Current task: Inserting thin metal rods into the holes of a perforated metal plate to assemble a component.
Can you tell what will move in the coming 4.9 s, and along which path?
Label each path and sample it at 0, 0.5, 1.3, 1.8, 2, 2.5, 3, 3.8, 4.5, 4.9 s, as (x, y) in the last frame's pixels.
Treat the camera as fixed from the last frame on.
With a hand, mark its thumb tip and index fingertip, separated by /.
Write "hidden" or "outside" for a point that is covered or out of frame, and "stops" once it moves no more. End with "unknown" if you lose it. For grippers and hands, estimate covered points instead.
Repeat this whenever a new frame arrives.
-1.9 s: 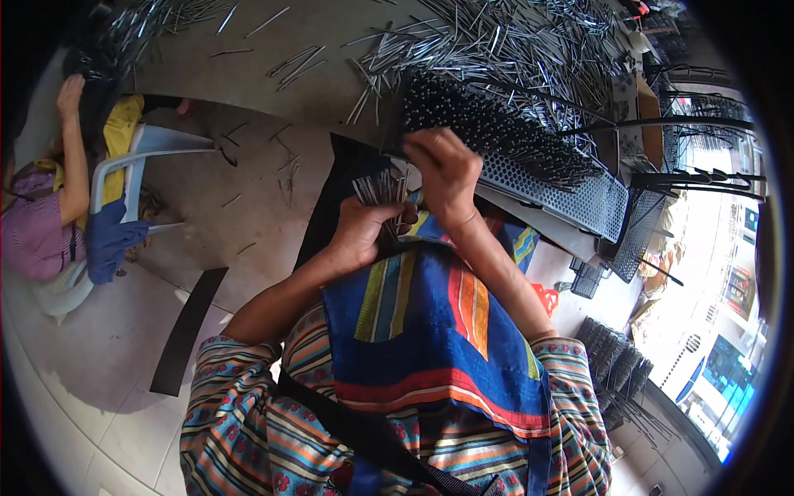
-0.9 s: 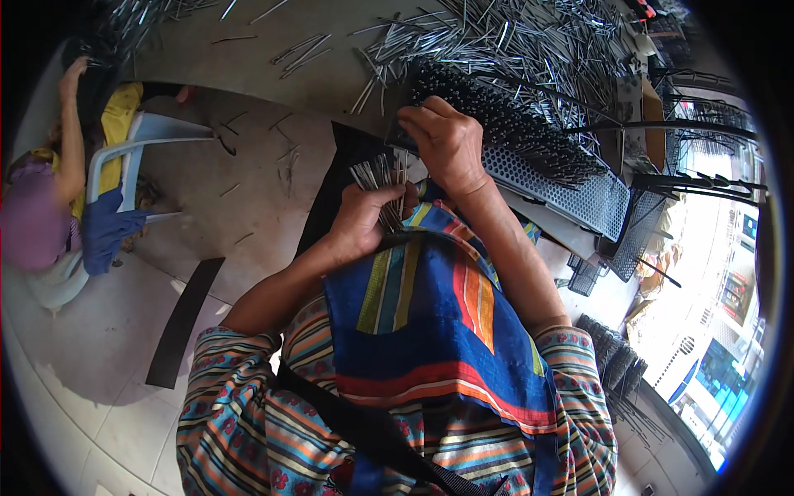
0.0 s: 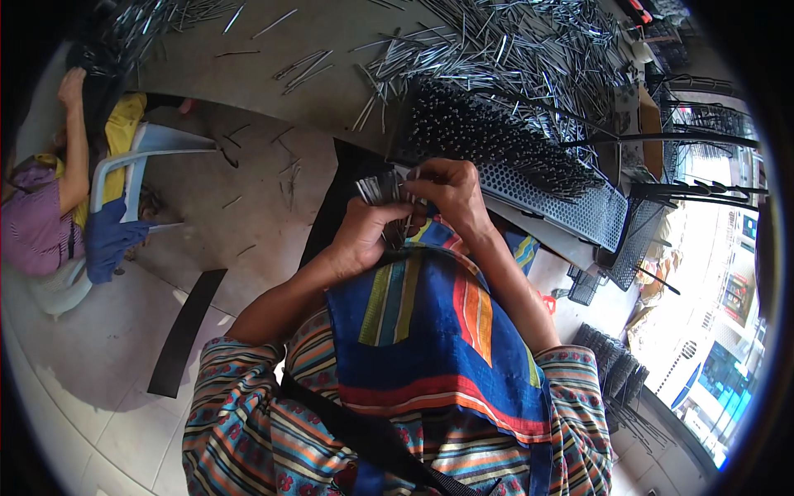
bundle of thin metal rods: (388, 202) (392, 210) (392, 207) (397, 207) (401, 211) (404, 208) (415, 203) (416, 206) (423, 209) (429, 211)
left hand: (406, 205)/(409, 195) (407, 215)/(413, 205) (411, 209)/(415, 200) (411, 211)/(418, 202) (414, 223)/(423, 215) (420, 221)/(426, 216) (437, 211)/(441, 200) (427, 218)/(436, 212) (437, 215)/(446, 213) (434, 221)/(442, 219)
right hand: (412, 185)/(415, 180) (447, 153)/(448, 145) (431, 156)/(430, 148) (457, 167)/(456, 165) (465, 154)/(467, 149) (451, 160)/(454, 152) (442, 188)/(441, 186) (461, 164)/(465, 157) (454, 202)/(452, 206) (524, 180)/(525, 175)

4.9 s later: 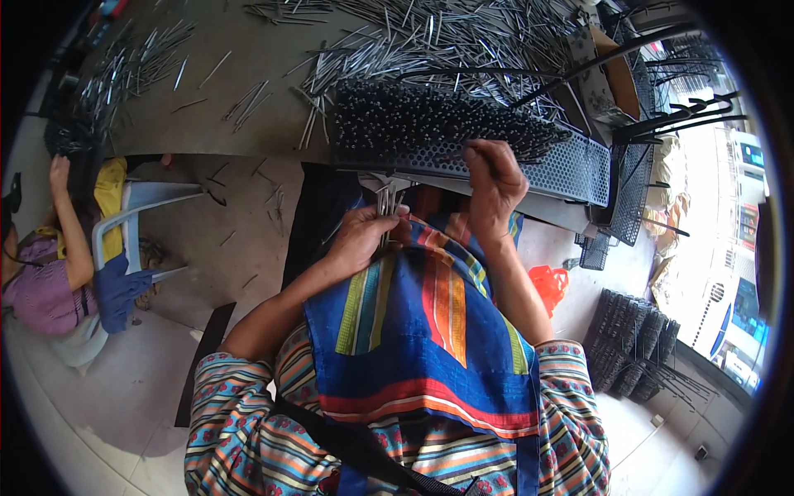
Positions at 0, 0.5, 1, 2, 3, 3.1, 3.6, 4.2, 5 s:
bundle of thin metal rods: (388, 207) (421, 202) (423, 204) (436, 209) (438, 205) (438, 210) (436, 206) (444, 206) (438, 200)
left hand: (394, 216)/(404, 212) (435, 205)/(441, 197) (437, 200)/(443, 199) (448, 206)/(457, 209) (445, 201)/(452, 198) (441, 202)/(447, 198) (439, 202)/(447, 195) (450, 208)/(460, 199) (443, 202)/(450, 195)
right hand: (470, 151)/(468, 146) (475, 146)/(476, 140) (458, 140)/(461, 133) (453, 178)/(451, 180) (477, 148)/(481, 141) (475, 145)/(478, 139) (474, 147)/(474, 134) (468, 173)/(481, 153) (475, 155)/(476, 149)

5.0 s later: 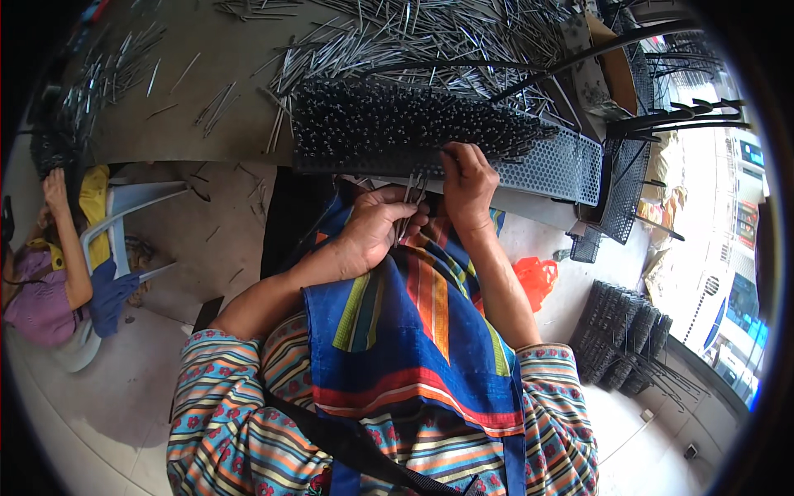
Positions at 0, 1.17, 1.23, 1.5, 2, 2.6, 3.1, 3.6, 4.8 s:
left hand: (414, 206)/(422, 197) (422, 208)/(433, 201) (420, 203)/(431, 195) (418, 205)/(429, 199) (414, 205)/(427, 198) (450, 198)/(460, 199) (446, 181)/(449, 170) (444, 190)/(451, 181) (337, 66)/(337, 56)
right hand: (449, 154)/(450, 148) (431, 185)/(430, 187) (440, 180)/(439, 182) (480, 152)/(484, 149) (468, 145)/(472, 138) (454, 179)/(455, 177) (490, 150)/(496, 147) (475, 156)/(477, 141) (460, 184)/(460, 159)

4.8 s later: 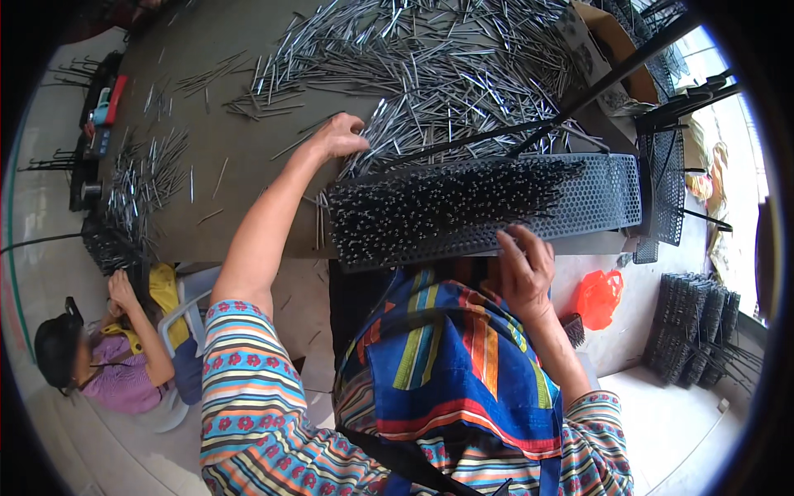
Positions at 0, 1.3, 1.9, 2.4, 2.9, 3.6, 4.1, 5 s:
bundle of thin metal rods: hidden (380, 92) (351, 35) (364, 79) (296, 123) (343, 179) (431, 324) (304, 262)
perforated metal plate rack: (484, 206) (484, 206) (484, 206) (484, 206) (484, 206) (484, 206) (484, 206) (459, 193)
left hand: (369, 146)/(366, 133) (370, 114)/(365, 103) (386, 31)/(360, 19) (381, 67)/(375, 61) (321, 125)/(317, 120) (366, 190)/(371, 167) (435, 354)/(451, 332) (313, 249)/(316, 245)
right hand: (508, 252)/(504, 232) (465, 279)/(459, 268) (424, 49)/(399, 58) (399, 77)/(393, 84) (386, 108)/(383, 98) (357, 144)/(362, 116) (428, 293)/(412, 291) (601, 205)/(620, 213)

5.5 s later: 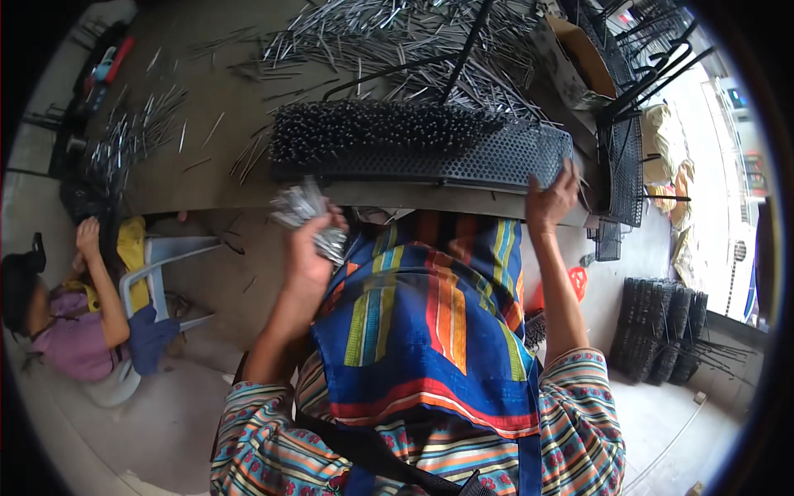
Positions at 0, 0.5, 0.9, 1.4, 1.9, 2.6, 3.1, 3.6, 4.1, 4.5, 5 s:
bundle of thin metal rods: (310, 219) (390, 256) (390, 240) (375, 236) (362, 228) (361, 225) (357, 213) (357, 212) (362, 213) (373, 243) (369, 230)
left hand: (330, 217)/(328, 200) (409, 272)/(415, 254) (408, 249)/(412, 232) (393, 242)/(393, 231) (379, 234)/(380, 224) (377, 231)/(378, 217) (376, 213)/(378, 199) (376, 211)/(377, 203) (379, 217)/(379, 206) (386, 260)/(389, 241) (386, 238)/(387, 225)
right hand: (532, 173)/(560, 162) (425, 212)/(402, 209) (415, 227)/(415, 231) (433, 185)/(432, 188) (386, 145)/(383, 140) (369, 149)/(369, 143) (377, 187)/(380, 189) (390, 143)/(389, 137) (385, 197)/(375, 182) (387, 185)/(378, 174) (392, 160)/(383, 152)

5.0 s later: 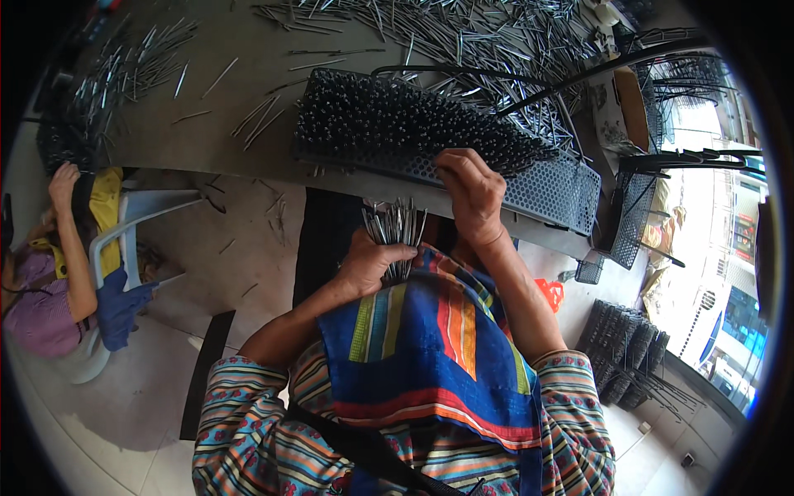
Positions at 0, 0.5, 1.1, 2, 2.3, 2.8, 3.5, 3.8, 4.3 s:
bundle of thin metal rods: (396, 238) (393, 232) (391, 220) (392, 213) (396, 216) (399, 215) (392, 222) (398, 224) (400, 232)
left hand: (413, 251)/(416, 236) (410, 244)/(412, 229) (410, 233)/(411, 217) (413, 223)/(413, 211) (417, 224)/(418, 214) (418, 224)/(417, 212) (413, 224)/(417, 214) (415, 231)/(417, 220) (416, 244)/(421, 225)
right hand: (444, 172)/(439, 162) (450, 162)/(446, 150) (424, 146)/(420, 135) (469, 158)/(475, 152) (463, 156)/(470, 149) (447, 152)/(449, 144) (465, 169)/(467, 167) (475, 162)/(476, 156) (474, 172)/(474, 162)

